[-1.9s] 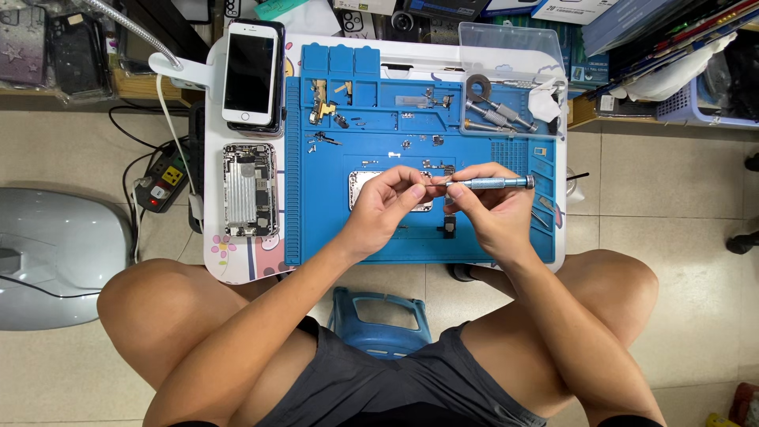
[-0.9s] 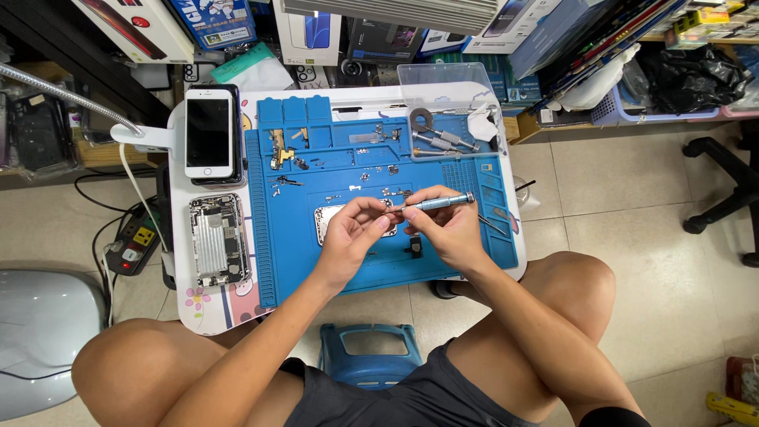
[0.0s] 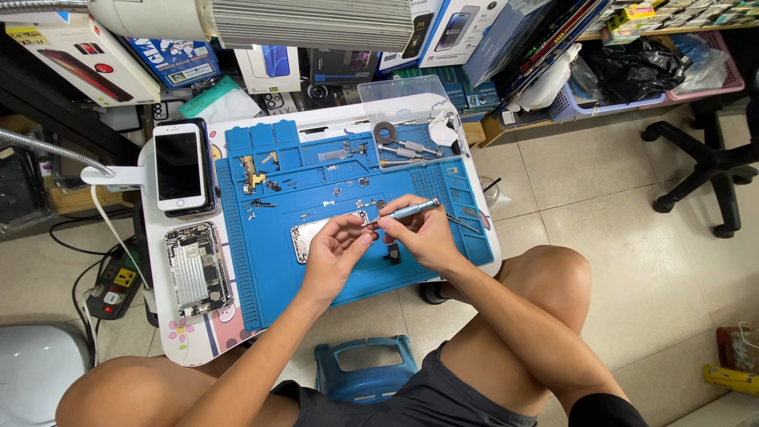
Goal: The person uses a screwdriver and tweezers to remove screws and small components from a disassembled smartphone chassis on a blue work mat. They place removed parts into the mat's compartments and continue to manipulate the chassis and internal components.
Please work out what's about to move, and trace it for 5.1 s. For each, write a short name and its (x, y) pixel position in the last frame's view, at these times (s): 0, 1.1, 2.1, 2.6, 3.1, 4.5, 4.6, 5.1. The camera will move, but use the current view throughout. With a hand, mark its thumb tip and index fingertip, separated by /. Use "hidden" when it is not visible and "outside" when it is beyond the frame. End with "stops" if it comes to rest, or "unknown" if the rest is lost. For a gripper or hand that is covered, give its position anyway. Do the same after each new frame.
light blue metal precision screwdriver: (407, 212) (416, 202) (405, 213) (391, 225) (386, 229) (372, 236) stops
left hand: (371, 238)/(365, 222) (369, 266)/(368, 247) (362, 266)/(361, 243) (359, 264)/(359, 243) (356, 267)/(359, 243) (357, 272)/(359, 251) stops
right hand: (380, 221)/(380, 213) (390, 209)/(388, 211) (385, 220)/(386, 221) (373, 234)/(374, 231) (370, 239)/(370, 235) (364, 243)/(363, 239) (364, 243)/(363, 229) (361, 236)/(364, 231)

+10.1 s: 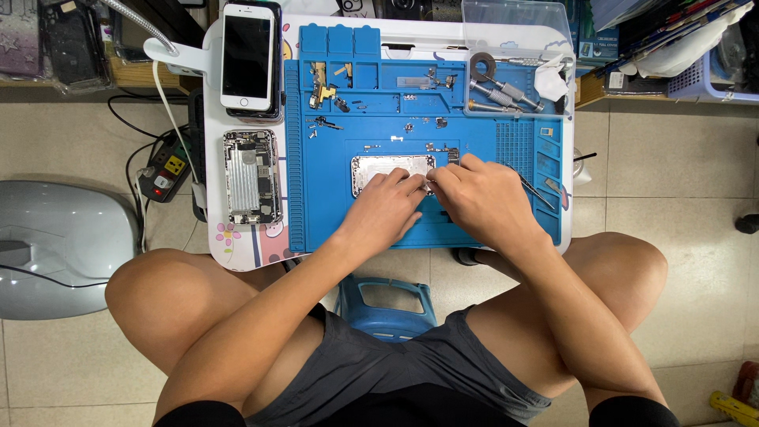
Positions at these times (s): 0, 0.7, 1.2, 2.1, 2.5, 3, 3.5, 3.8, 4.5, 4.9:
left hand: (416, 214)/(420, 198) (416, 213)/(420, 197) (408, 193)/(415, 177) stops

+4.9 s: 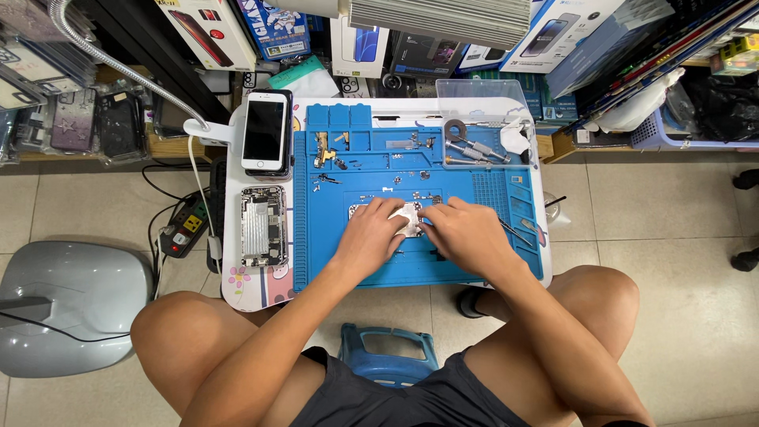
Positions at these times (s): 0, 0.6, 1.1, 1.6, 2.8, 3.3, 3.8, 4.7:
light blue metal precision screwdriver: hidden (560, 160) (555, 153) (572, 127) (511, 137) (502, 141) (494, 140) (491, 145)
thin metal tweezers: (516, 234) (516, 234) (516, 234) (516, 234) (516, 234) (516, 234) (516, 234) (496, 216)
blue plastic stool: (389, 356) (389, 356) (390, 360) (400, 352) (381, 379) stops
left hand: (400, 238)/(405, 224) (424, 348)/(425, 354) (395, 393)/(394, 380) (406, 375)/(400, 367) (395, 239)/(398, 216) (397, 243)/(400, 227) (398, 245)/(402, 228) (403, 247)/(410, 233)
right hand: (425, 224)/(425, 220) (541, 149)/(547, 157) (576, 144)/(548, 148) (602, 121)/(563, 118) (505, 138)/(511, 130) (497, 145)/(496, 136) (497, 145)/(491, 135) (506, 214)/(506, 206)

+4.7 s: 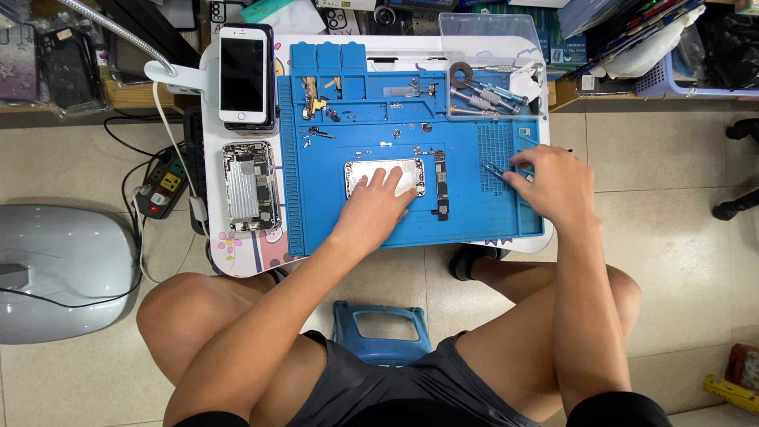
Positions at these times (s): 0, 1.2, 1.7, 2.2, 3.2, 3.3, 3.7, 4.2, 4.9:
thin metal tweezers: (504, 176) (431, 186) (404, 219) (399, 220) (441, 172) (443, 173) (449, 173) (453, 161) (449, 156)
left hand: (402, 209)/(409, 194) (372, 185)/(373, 184) (369, 193)/(369, 197) (365, 193)/(372, 195) (394, 177)/(398, 188) (403, 179)/(406, 187) (415, 174)/(421, 182) (408, 157)/(421, 163) (399, 151)/(417, 155)
right hand: (513, 173)/(513, 164) (421, 188)/(420, 182) (394, 223)/(403, 219) (389, 224)/(402, 222) (427, 172)/(429, 173) (430, 174)/(430, 173) (431, 172)/(433, 175) (433, 161)/(435, 160) (436, 156)/(434, 150)

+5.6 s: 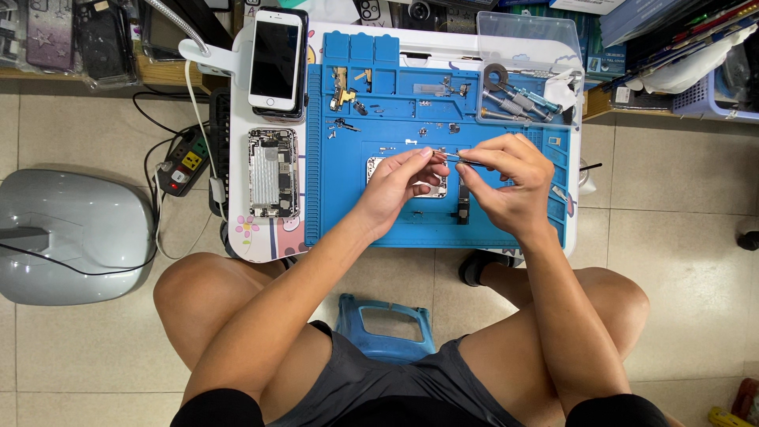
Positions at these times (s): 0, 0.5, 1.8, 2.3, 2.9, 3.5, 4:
thin metal tweezers: (474, 161) (474, 162) (467, 185) stops
left hand: (429, 151)/(445, 158) (429, 149)/(445, 158) (424, 194)/(431, 191) stops
right hand: (461, 159)/(458, 154) (461, 157)/(458, 157) (465, 185)/(464, 184) (461, 188)/(461, 185) stops

